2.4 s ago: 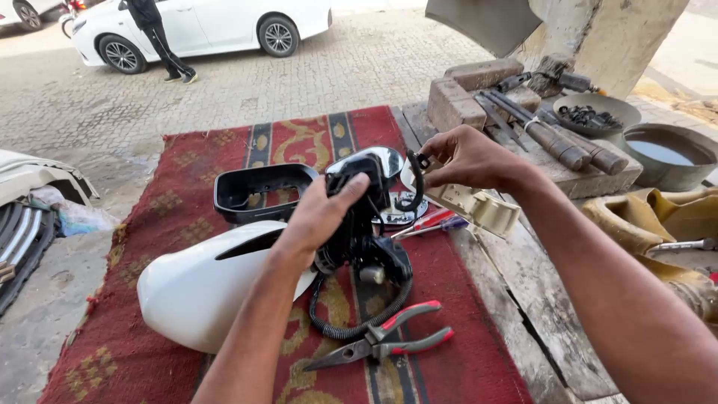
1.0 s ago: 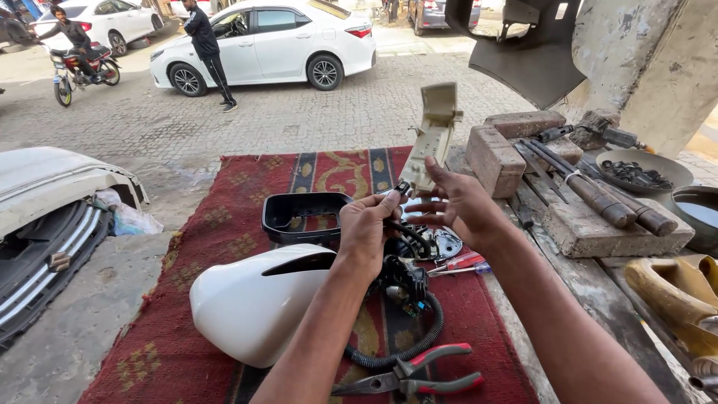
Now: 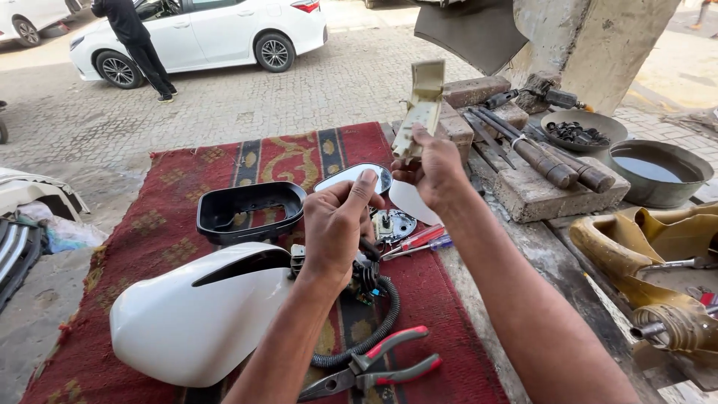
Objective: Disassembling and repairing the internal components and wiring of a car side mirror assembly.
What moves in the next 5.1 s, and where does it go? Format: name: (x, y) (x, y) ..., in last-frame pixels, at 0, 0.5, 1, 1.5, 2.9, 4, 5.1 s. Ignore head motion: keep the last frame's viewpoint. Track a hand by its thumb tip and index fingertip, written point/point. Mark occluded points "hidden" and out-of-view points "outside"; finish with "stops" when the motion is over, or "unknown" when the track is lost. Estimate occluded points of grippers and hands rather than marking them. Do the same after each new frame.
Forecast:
black mirror mechanism with wiring harness: (353, 269) (332, 260) (334, 257) (338, 263) (338, 259) (342, 257) (336, 258)
beige turn signal lamp: (418, 114) (389, 117) (383, 143) (395, 156) (392, 155) hidden (377, 150)
left hand: (371, 171)/(383, 202) (335, 176)/(341, 191) (329, 176)/(340, 190) (327, 179)/(338, 194) (329, 180)/(340, 195) (340, 189)/(344, 177) (354, 187)/(352, 179)
right hand: (417, 123)/(411, 140) (402, 134)/(403, 141) (403, 151)/(397, 137) (412, 172)/(415, 152) (404, 176)/(400, 146) (347, 162)/(346, 156) (369, 161)/(367, 160)

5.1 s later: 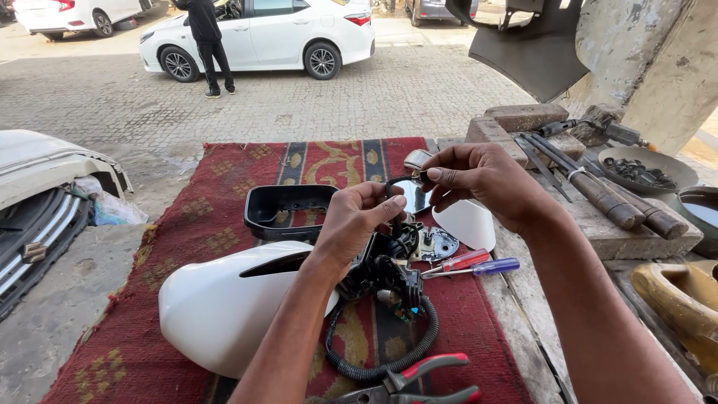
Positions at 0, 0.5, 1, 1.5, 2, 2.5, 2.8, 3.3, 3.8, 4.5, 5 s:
left hand: (407, 198)/(403, 191) (409, 217)/(405, 191) (405, 224)/(408, 196) (400, 192)/(396, 168) (365, 172)/(368, 164) (351, 215)/(355, 209) (350, 222)/(353, 214) (341, 224)/(343, 215) (350, 223)/(352, 214) (432, 168)/(428, 155) (418, 203)/(419, 193)
right hand: (426, 174)/(422, 173) (426, 178)/(423, 180) (430, 215)/(425, 202) (428, 209)/(420, 201) (426, 205)/(417, 195) (437, 199)/(427, 196) (438, 196)/(427, 191) (446, 195)/(436, 192) (442, 192)/(435, 185) (442, 199)/(435, 189) (440, 197)/(431, 190)

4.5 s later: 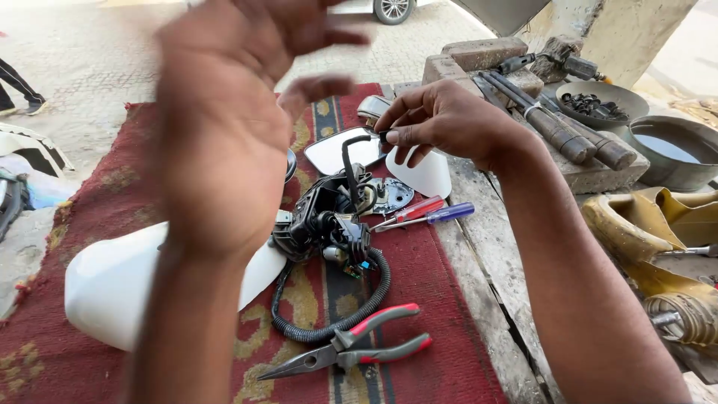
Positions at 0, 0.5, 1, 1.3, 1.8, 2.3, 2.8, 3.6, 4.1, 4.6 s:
black mirror mechanism with wiring harness: (323, 220) (330, 229) (331, 232) (331, 234) (326, 231) (327, 232) (325, 228) stops
left hand: (359, 101)/(358, 87) (359, 150)/(362, 138) (360, 151)/(366, 154) (365, 162)/(370, 168) (367, 163)/(367, 161) (361, 163)/(364, 164) (334, 134)/(336, 148) (356, 143)/(338, 135) (350, 199)/(350, 151) (352, 183)/(352, 159)
right hand: (385, 142)/(378, 133) (382, 141)/(373, 134) (393, 155)/(380, 155) (390, 140)/(377, 134) (391, 177)/(379, 163) (385, 144)/(382, 144) (363, 194)/(358, 198) (355, 186)/(358, 200) (371, 152)/(375, 162) (381, 182)/(371, 181)

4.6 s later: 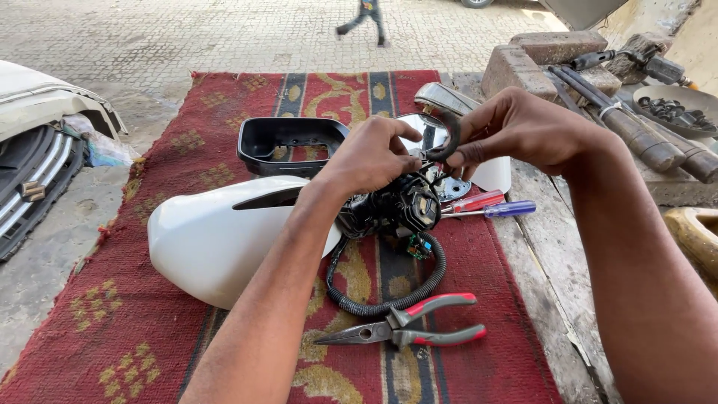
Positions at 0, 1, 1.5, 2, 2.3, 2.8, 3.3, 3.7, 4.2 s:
black mirror mechanism with wiring harness: (386, 204) (388, 203) (411, 169) (388, 137) (394, 136) (381, 134) stops
left hand: (420, 164)/(420, 142) (415, 167)/(387, 158) (424, 154)/(389, 118) (387, 119)/(329, 113) (392, 124)/(340, 106) (381, 121)/(315, 113) (375, 111)/(329, 107) (368, 119)/(363, 125) (378, 118)/(364, 128)
right hand: (457, 165)/(445, 164) (418, 186)/(426, 184) (435, 145)/(440, 139) (440, 161)/(413, 118) (456, 176)/(428, 127) (452, 146)/(436, 113) (436, 170)/(434, 152) (406, 162)/(414, 116) (409, 154)/(412, 132)

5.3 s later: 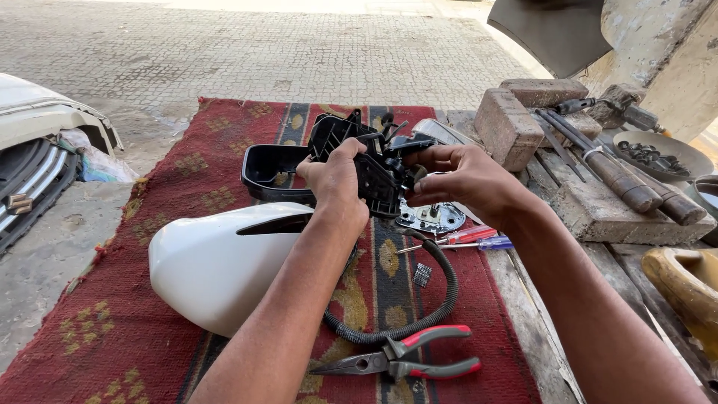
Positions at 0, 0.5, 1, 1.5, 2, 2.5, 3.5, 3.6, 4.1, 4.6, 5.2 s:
left hand: (368, 148)/(318, 158) (373, 149)/(329, 157) (366, 152)/(313, 158) (372, 142)/(316, 143) (375, 142)/(322, 133) (370, 140)/(319, 132) (371, 141)/(318, 133) (370, 141)/(317, 132) (368, 140)/(316, 132) (371, 141)/(321, 128) (373, 144)/(324, 132)
right hand: (415, 190)/(403, 164) (413, 182)/(408, 167) (413, 168)/(407, 171) (414, 175)/(405, 184) (408, 173)/(399, 189) (402, 190)/(405, 191) (419, 170)/(405, 197) (414, 168)/(401, 203) (412, 178)/(404, 187) (410, 177)/(411, 210) (415, 172)/(419, 202)

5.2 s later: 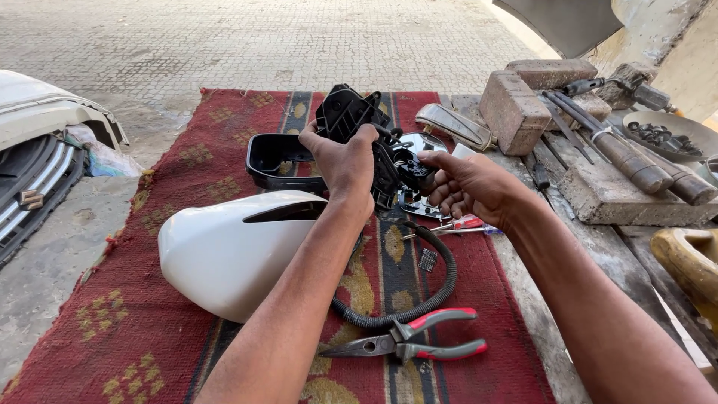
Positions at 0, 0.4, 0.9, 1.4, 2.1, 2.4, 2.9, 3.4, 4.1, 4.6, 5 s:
black mirror mechanism with wiring harness: (372, 146) (372, 147) (370, 150) (370, 150) (373, 151) (371, 149) (374, 150) (373, 146) (380, 174) (386, 164) (371, 153)
left hand: (377, 129)/(327, 118) (376, 130)/(325, 122) (372, 131)/(317, 131) (371, 132)/(318, 137) (378, 133)/(325, 133) (373, 135)/(323, 139) (375, 130)/(323, 136) (370, 129)/(322, 145) (391, 160)/(330, 162) (383, 158)/(344, 159) (363, 146)/(329, 148)
right hand: (420, 156)/(425, 187) (419, 150)/(434, 187) (423, 182)/(412, 146) (430, 174)/(412, 146) (436, 171)/(420, 141) (424, 168)/(410, 138) (424, 168)/(413, 139) (443, 135)/(441, 149) (436, 176)/(432, 172) (447, 175)/(445, 173) (423, 197)/(428, 194)

